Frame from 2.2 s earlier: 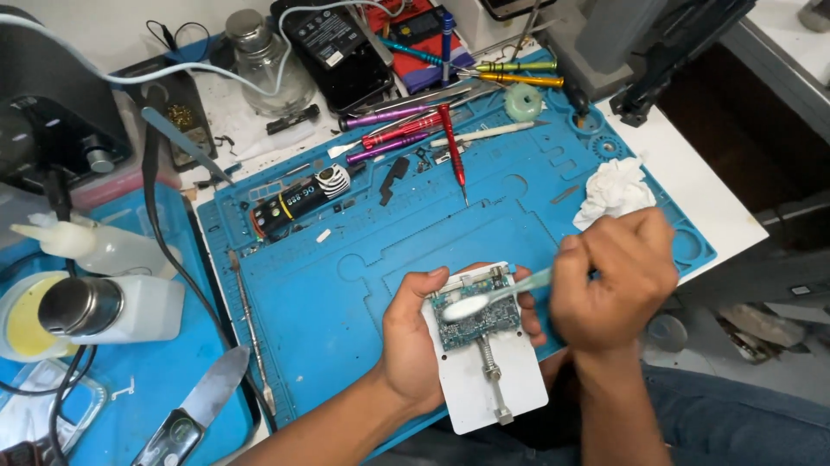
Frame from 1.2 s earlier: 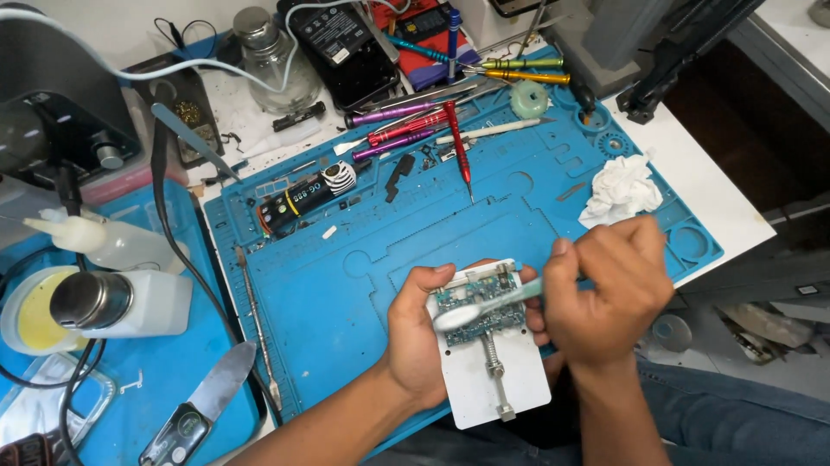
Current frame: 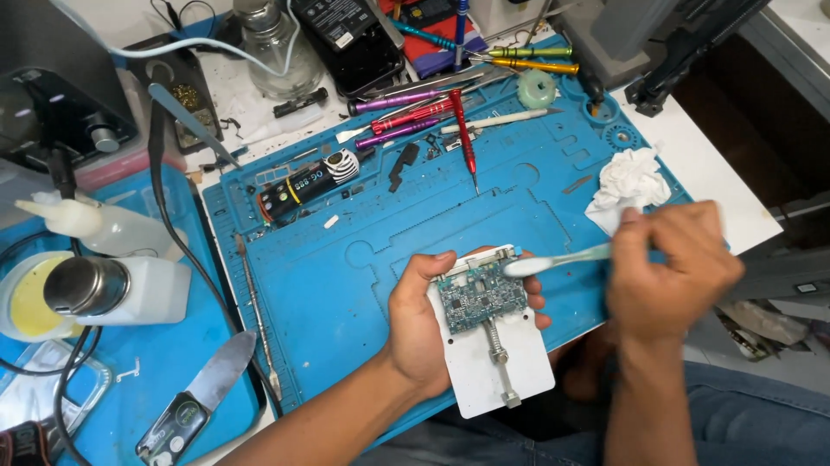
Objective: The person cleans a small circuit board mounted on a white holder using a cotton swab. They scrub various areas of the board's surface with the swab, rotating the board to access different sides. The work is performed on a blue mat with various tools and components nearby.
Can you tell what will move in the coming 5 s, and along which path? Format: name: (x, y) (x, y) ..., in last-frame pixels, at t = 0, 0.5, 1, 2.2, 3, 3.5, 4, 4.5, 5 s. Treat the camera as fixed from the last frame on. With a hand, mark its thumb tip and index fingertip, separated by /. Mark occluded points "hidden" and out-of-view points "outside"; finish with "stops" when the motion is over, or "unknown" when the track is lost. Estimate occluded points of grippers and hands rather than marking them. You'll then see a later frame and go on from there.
white and green toothbrush: (590, 255) (554, 295) (533, 299) (580, 280) (588, 268) (518, 300) (561, 269) (602, 262) (524, 286)
left hand: (452, 257)/(527, 259) (441, 258)/(518, 257) (442, 258)/(507, 255) (443, 259)/(520, 257) (456, 264)/(512, 259) stops
right hand: (626, 211)/(617, 253) (608, 242)/(605, 286) (581, 244)/(576, 284) (619, 232)/(617, 278) (623, 222)/(621, 267) (576, 237)/(579, 283) (608, 223)/(606, 272) (642, 224)/(639, 272) (587, 227)/(582, 269)

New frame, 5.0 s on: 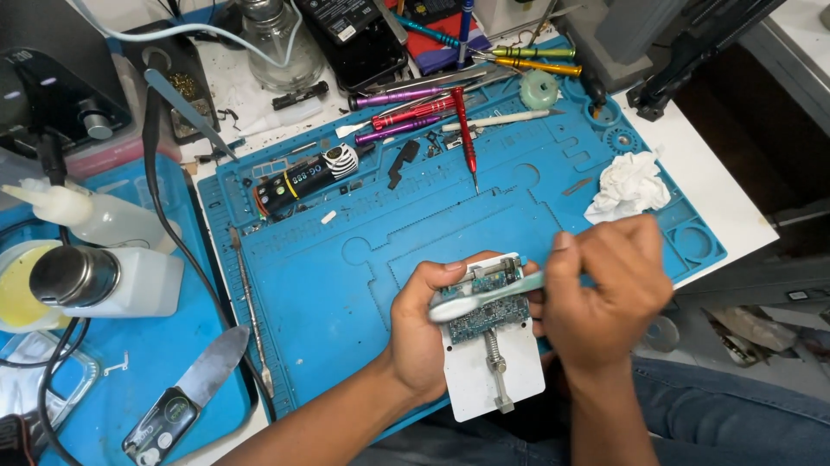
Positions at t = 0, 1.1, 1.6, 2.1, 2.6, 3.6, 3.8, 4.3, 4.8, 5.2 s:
white and green toothbrush: (520, 286) (512, 299) (569, 273) (601, 289) (525, 315) (601, 284) (520, 315) (541, 304) (586, 284) (586, 282)
left hand: (458, 267)/(512, 263) (451, 271)/(519, 269) (449, 269)/(527, 269) (444, 266)/(524, 266) (447, 263)/(525, 267) (444, 260)/(525, 265) (444, 257)/(526, 263) (443, 254)/(524, 261) (449, 257)/(526, 263) (450, 256)/(527, 263)
right hand: (585, 229)/(579, 271) (582, 237)/(579, 280) (630, 235)/(621, 274) (659, 238)/(637, 279) (581, 251)/(577, 286) (639, 237)/(635, 280) (576, 253)/(573, 290) (586, 251)/(584, 288) (626, 238)/(619, 275) (627, 237)/(620, 276)

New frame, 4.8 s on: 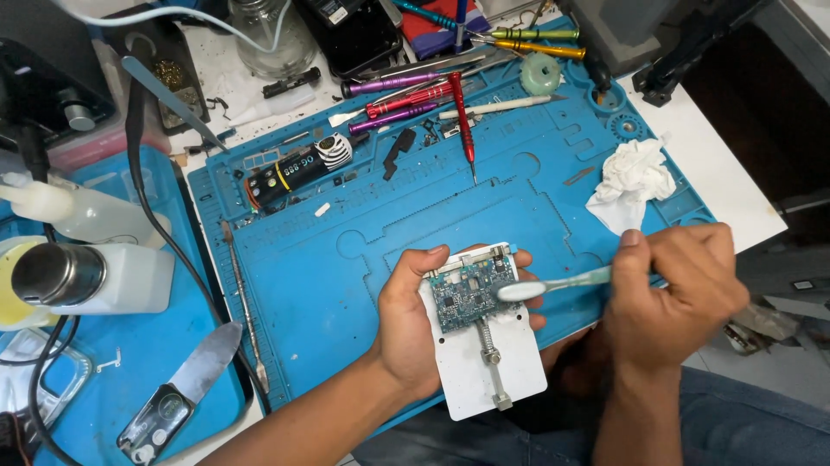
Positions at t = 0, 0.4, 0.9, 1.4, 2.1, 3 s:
white and green toothbrush: (585, 278) (585, 276) (544, 298) (532, 297) (518, 295) (585, 265)
left hand: (445, 252)/(523, 257) (445, 251)/(525, 257) (444, 251)/(525, 259) (446, 256)/(505, 256) stops
right hand: (627, 231)/(619, 269) (628, 229)/(620, 270) (599, 244)/(593, 287) (585, 245)/(582, 289) (577, 241)/(566, 281) (639, 229)/(623, 266)

